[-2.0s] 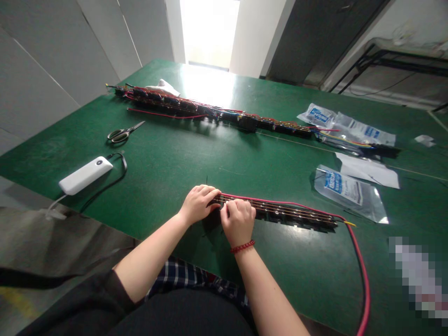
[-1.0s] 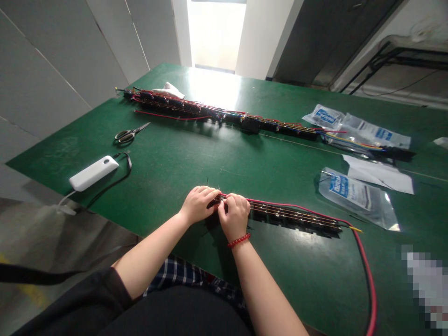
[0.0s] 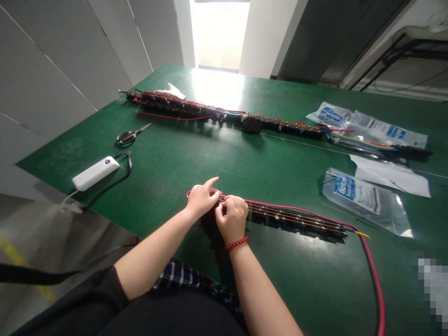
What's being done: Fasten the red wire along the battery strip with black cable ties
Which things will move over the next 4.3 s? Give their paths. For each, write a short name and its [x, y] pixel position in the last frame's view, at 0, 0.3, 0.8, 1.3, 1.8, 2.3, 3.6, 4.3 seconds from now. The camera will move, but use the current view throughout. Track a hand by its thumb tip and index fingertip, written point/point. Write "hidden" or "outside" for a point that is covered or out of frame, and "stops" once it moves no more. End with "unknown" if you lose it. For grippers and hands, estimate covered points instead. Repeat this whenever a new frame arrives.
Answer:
left hand: [218, 192]/[220, 178] [219, 192]/[222, 188] [221, 193]/[224, 193] stops

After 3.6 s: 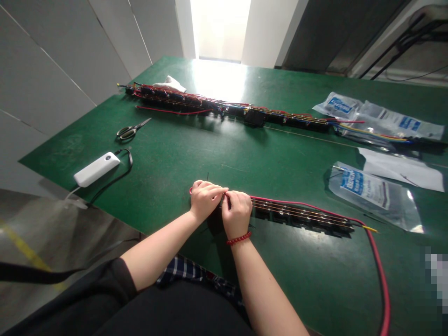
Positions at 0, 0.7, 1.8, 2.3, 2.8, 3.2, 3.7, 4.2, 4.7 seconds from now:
right hand: [226, 196]/[224, 195] [229, 197]/[226, 197] [228, 198]/[225, 198] [229, 199]/[226, 198] [232, 198]/[232, 191] stops

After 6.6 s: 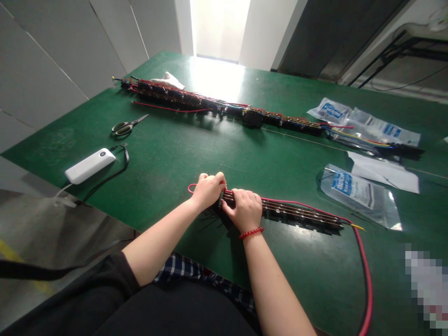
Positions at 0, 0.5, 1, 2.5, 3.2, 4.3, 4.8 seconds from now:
left hand: [223, 182]/[224, 185] [225, 190]/[226, 185] [223, 185]/[224, 186] [205, 192]/[205, 182] stops

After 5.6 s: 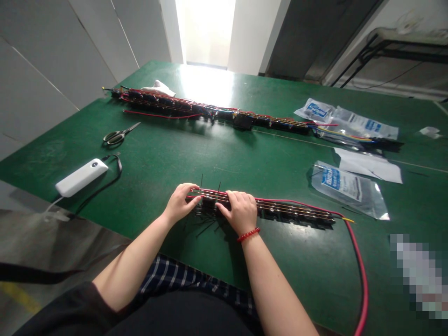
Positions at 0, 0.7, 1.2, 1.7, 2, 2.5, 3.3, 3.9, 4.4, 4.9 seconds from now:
left hand: [199, 197]/[199, 188] [199, 195]/[198, 187] [199, 195]/[198, 189] [199, 196]/[196, 192] [198, 195]/[195, 194] [190, 198]/[196, 192] [195, 192]/[197, 191] [193, 192]/[197, 191] [190, 189]/[193, 187] [189, 190]/[192, 186]
right hand: [218, 203]/[226, 193] [219, 202]/[226, 193] [219, 202]/[226, 194] [219, 202]/[226, 193] [219, 202]/[226, 193] [219, 202]/[226, 193] [219, 202]/[227, 193] [220, 202]/[227, 192] [227, 200]/[232, 192] [226, 199]/[234, 192]

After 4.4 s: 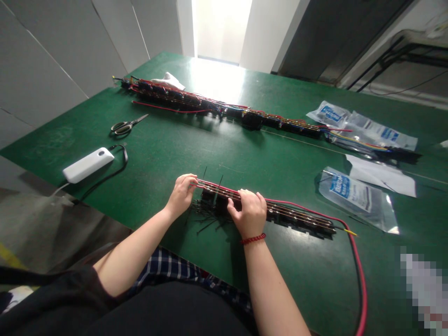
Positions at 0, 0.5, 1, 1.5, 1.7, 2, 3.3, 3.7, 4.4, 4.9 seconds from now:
short black battery strip with red wire: [260, 207] [259, 206] [252, 204] [247, 202] stops
left hand: [194, 185]/[198, 183] [194, 186]/[196, 182] [206, 196]/[207, 184] [201, 191]/[202, 180] [201, 190]/[202, 180] [199, 191]/[202, 182] [205, 195]/[206, 183] [205, 195]/[207, 184] [205, 195]/[208, 184] [205, 195]/[203, 182]
right hand: [231, 199]/[237, 192] [230, 198]/[239, 192] [228, 200]/[232, 193] [229, 199]/[235, 192] [229, 199]/[234, 192] [227, 199]/[233, 190] [225, 199]/[232, 190] [225, 199]/[232, 189] [218, 212]/[219, 214] [217, 212]/[218, 211]

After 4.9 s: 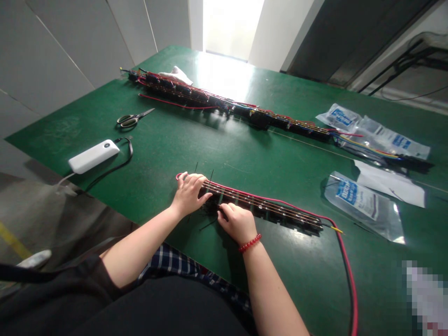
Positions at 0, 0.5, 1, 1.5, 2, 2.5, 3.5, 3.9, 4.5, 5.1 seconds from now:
black cable tie: [218, 214] [221, 213] [232, 208] [236, 208] [240, 206] [240, 205] stops
right hand: [221, 211]/[221, 210] [223, 210]/[222, 212] [234, 209]/[233, 206] [241, 205]/[240, 205] [243, 206]/[244, 205] stops

